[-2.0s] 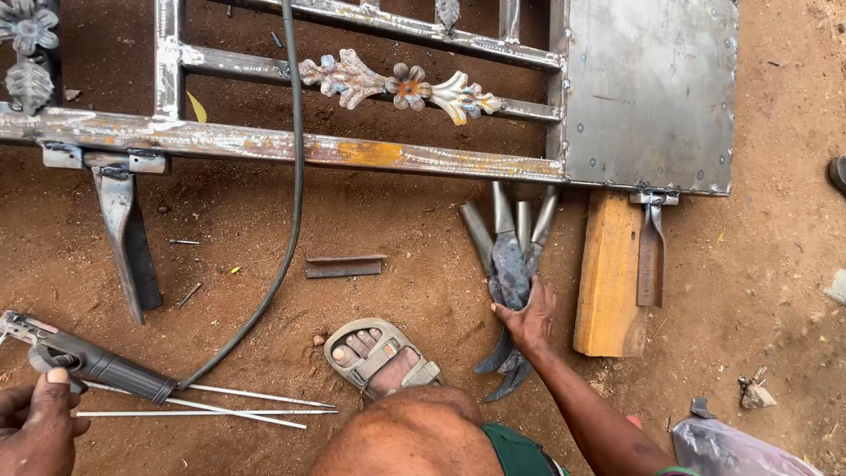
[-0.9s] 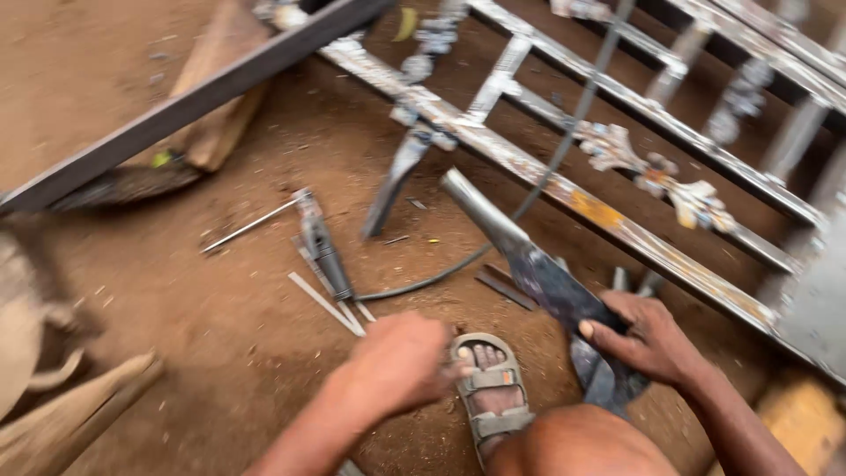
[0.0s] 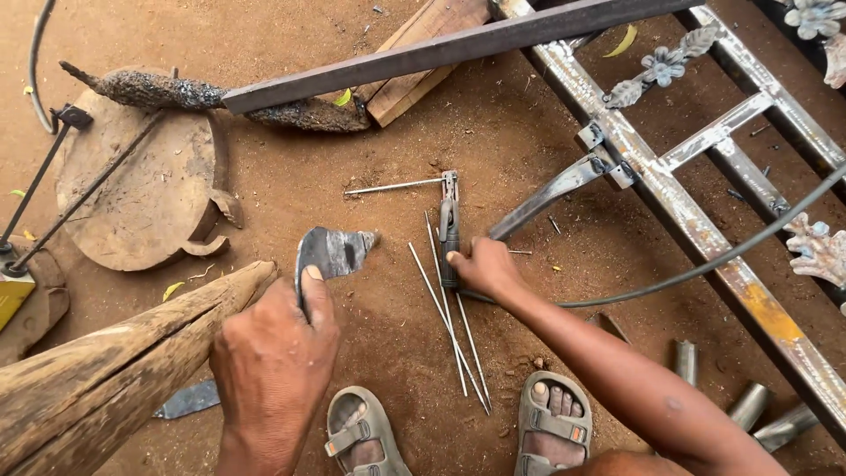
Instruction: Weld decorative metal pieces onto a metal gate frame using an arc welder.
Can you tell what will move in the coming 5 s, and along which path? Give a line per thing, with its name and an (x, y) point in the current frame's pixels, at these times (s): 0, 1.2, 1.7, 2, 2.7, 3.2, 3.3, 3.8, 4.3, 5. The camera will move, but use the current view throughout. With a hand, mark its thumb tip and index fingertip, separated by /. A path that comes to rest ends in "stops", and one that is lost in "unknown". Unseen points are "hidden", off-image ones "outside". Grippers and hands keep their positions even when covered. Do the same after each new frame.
curved steel billhook blade: (333, 251) (284, 172) (289, 145) (287, 143) (301, 130) (288, 134) (295, 126) (313, 128) (275, 131) (288, 129)
welding electrode holder with rod and cable: (449, 233) (516, 153) (480, 154) (459, 169) (494, 160) (488, 170) (497, 154) (500, 150) (419, 39) (436, 155)
left hand: (308, 280)/(304, 317) (266, 217)/(290, 245) (262, 174)/(284, 199) (258, 171)/(279, 192) (278, 143)/(295, 168) (256, 145)/(272, 171) (258, 137)/(275, 169) (278, 134)/(285, 167) (254, 140)/(252, 168) (261, 143)/(272, 162)
right hand: (455, 254)/(467, 268) (490, 208)/(500, 204) (453, 215)/(465, 203) (449, 220)/(465, 216) (474, 204)/(487, 208) (470, 214)/(480, 206) (481, 199)/(501, 204) (487, 198)/(504, 190) (426, 127)/(449, 105) (419, 194)/(431, 194)

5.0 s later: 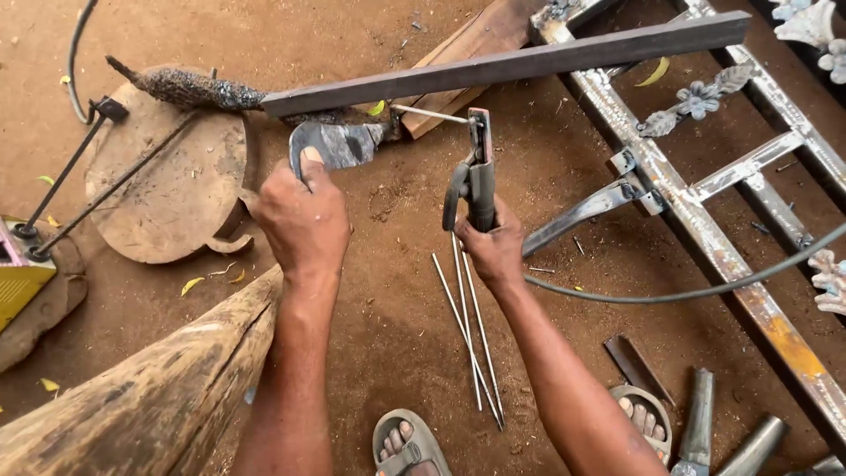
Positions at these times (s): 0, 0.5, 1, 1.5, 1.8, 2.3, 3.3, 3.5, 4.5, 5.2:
welding electrode holder with rod and cable: (480, 177) (477, 191) (471, 190) (465, 188) (465, 187) (459, 190) (458, 189) (457, 189) (486, 167) (468, 182)
left hand: (310, 155)/(317, 174) (313, 134)/(314, 158) (311, 129)/(311, 151) (312, 130)/(311, 154) (311, 129)/(313, 154) (316, 130)/(315, 154) stops

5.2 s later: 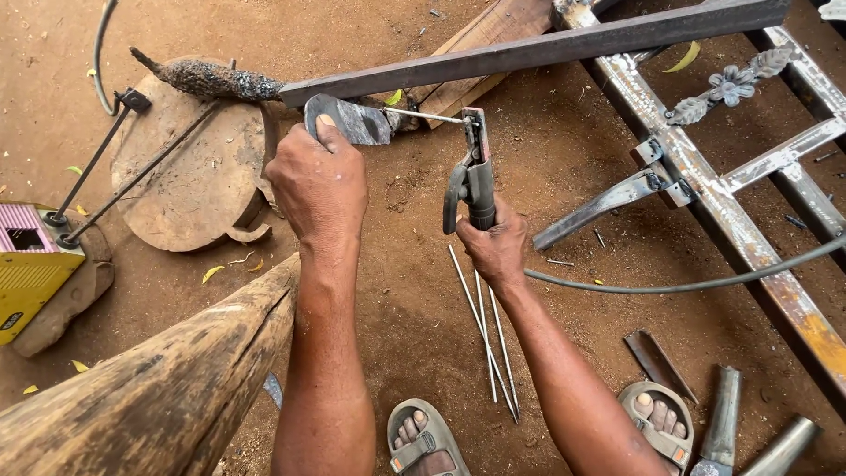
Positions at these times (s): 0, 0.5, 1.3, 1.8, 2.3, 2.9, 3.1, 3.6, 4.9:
welding electrode holder with rod and cable: (478, 173) (475, 172) (480, 169) (486, 167) (485, 171) (475, 173) (475, 174) (496, 167) (476, 171)

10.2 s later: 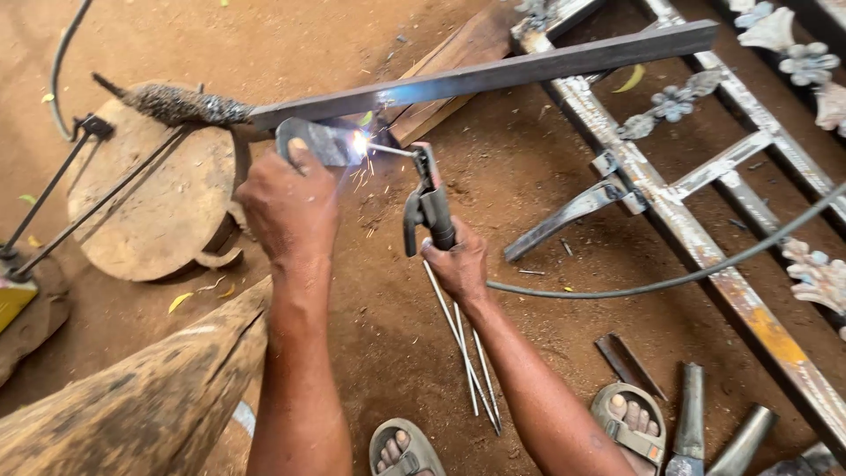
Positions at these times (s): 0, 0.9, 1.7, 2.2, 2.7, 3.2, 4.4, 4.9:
welding electrode holder with rod and cable: (434, 201) (431, 206) (432, 207) (431, 206) (430, 205) (430, 206) (430, 208) (473, 195)
left hand: (296, 143)/(300, 169) (294, 159)/(297, 188) (297, 157)/(299, 180) stops
right hand: (429, 241)/(432, 239) (431, 247)/(433, 242) (431, 246)/(433, 242) (432, 247)/(435, 242) (431, 246)/(434, 243) (431, 247)/(432, 238) (430, 251)/(433, 242) (458, 234)/(462, 230)

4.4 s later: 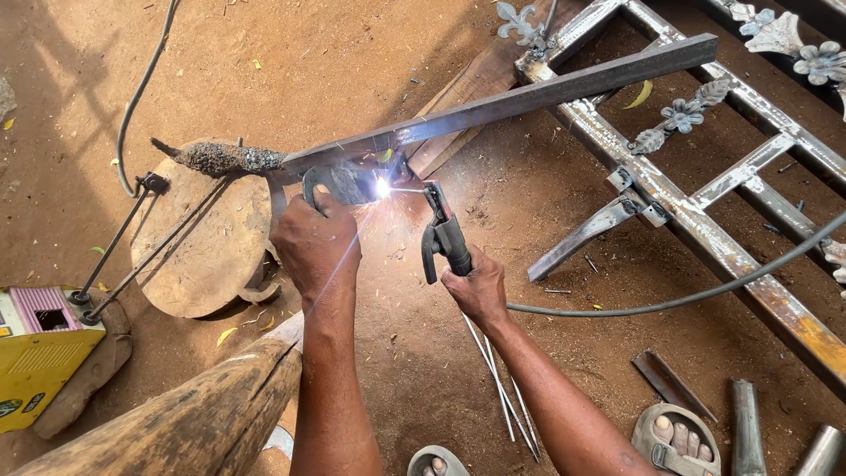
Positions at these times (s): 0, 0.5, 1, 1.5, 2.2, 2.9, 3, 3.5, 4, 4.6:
curved steel billhook blade: (344, 182) (341, 183) (362, 191) (360, 190) (344, 187) (351, 202) (349, 199) (344, 199) stops
welding electrode holder with rod and cable: (447, 231) (486, 216) (489, 211) (495, 213) (496, 204) (479, 206) (477, 209) (455, 217) (439, 215) (437, 213)
left hand: (321, 187)/(322, 210) (320, 192)/(327, 213) (358, 225)/(336, 178) (356, 201)/(356, 181) (340, 197)/(351, 228) (334, 207)/(335, 218) (329, 205)/(329, 214) (317, 206)/(315, 210) (316, 197)/(318, 210) (314, 196)/(321, 213)
right hand: (450, 272)/(452, 263) (475, 254)/(479, 250) (476, 248)/(482, 252) (482, 249)/(486, 252) (478, 242)/(484, 244) (466, 247)/(469, 232) (466, 249)/(469, 239) (449, 261)/(451, 252) (437, 257)/(440, 246) (439, 256)/(440, 250)

